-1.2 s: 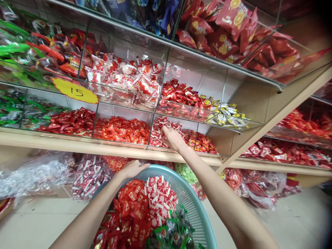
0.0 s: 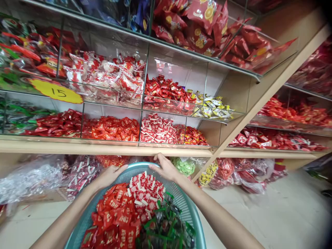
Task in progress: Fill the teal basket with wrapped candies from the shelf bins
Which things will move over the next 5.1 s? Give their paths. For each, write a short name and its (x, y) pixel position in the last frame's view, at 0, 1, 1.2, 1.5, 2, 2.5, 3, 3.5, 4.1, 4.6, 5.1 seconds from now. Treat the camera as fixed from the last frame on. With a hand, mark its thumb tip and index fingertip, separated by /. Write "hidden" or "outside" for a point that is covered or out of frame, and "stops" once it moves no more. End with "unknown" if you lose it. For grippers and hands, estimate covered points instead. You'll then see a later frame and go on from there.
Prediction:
teal plastic basket: (136, 213) (134, 217) (134, 218) (134, 217) (137, 213) (140, 210) (139, 213) (138, 214) (138, 209) stops
red and white wrapped candies: hidden hidden hidden hidden hidden hidden (168, 132) (160, 178) (153, 180) hidden hidden
right hand: (150, 167)/(154, 162) (151, 171)/(153, 165) (151, 170)/(153, 164) (152, 169)/(154, 164) (160, 138)/(163, 136) (158, 134)/(163, 129) (164, 137)/(167, 133) (159, 183)/(159, 181) (158, 183)/(155, 181) (164, 135)/(165, 132) (160, 132)/(163, 129)

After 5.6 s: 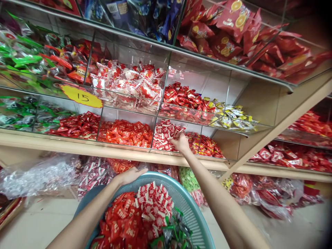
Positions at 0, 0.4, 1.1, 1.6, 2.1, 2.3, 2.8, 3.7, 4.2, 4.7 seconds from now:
teal plastic basket: (147, 219) (147, 218) (147, 217) (147, 223) (147, 222) (147, 221) (147, 218) (147, 224) (146, 227) (146, 226)
red and white wrapped candies: hidden hidden (176, 139) (167, 161) (157, 180) (156, 180) hidden hidden hidden hidden
red and white wrapped candies: hidden hidden hidden hidden hidden hidden hidden (177, 139) (166, 202) (162, 206)
right hand: (172, 140)/(175, 137) (172, 140)/(175, 137) (172, 143)/(176, 138) (167, 164)/(170, 159) (163, 185)/(157, 185) (162, 185)/(156, 185) (170, 144)/(167, 142) (174, 143)/(173, 139) (167, 211)/(167, 205) (165, 217)/(162, 211)

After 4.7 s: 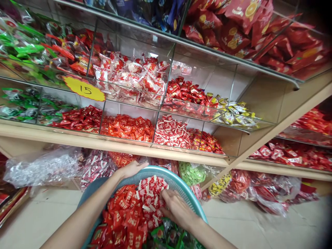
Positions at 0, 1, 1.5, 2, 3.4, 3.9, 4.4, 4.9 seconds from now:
red and white wrapped candies: hidden hidden (175, 133) (183, 144) (162, 187) hidden hidden hidden
red and white wrapped candies: hidden hidden hidden hidden hidden hidden (161, 130) (179, 140)
right hand: (165, 208)/(162, 203) (171, 136)/(174, 131) (171, 138)/(174, 132) (177, 148)/(181, 144) (161, 193)/(163, 187) (168, 139)/(169, 135) (163, 137)/(159, 133) (174, 142)/(176, 141)

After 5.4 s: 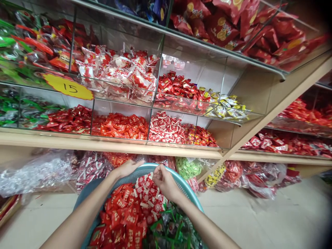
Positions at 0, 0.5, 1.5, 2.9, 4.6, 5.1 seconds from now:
right hand: (154, 179)/(155, 176) (151, 183)/(149, 178) (158, 142)/(155, 140) (155, 174)/(153, 177) (162, 141)/(167, 137) (165, 140)/(168, 135)

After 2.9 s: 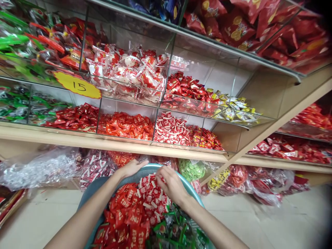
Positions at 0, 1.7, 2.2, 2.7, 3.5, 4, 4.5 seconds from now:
red and white wrapped candies: hidden hidden (173, 135) (170, 172) (168, 187) hidden hidden
right hand: (159, 175)/(158, 178) (167, 142)/(172, 137) (170, 141)/(173, 136) (170, 180)/(171, 176) (174, 194)/(170, 190) stops

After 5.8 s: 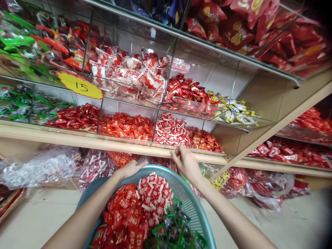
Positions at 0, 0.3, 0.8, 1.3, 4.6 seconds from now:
right hand: (173, 152)/(175, 155) (171, 137)/(174, 134) (170, 140)/(174, 136) (172, 140)/(174, 136) (165, 136)/(166, 131)

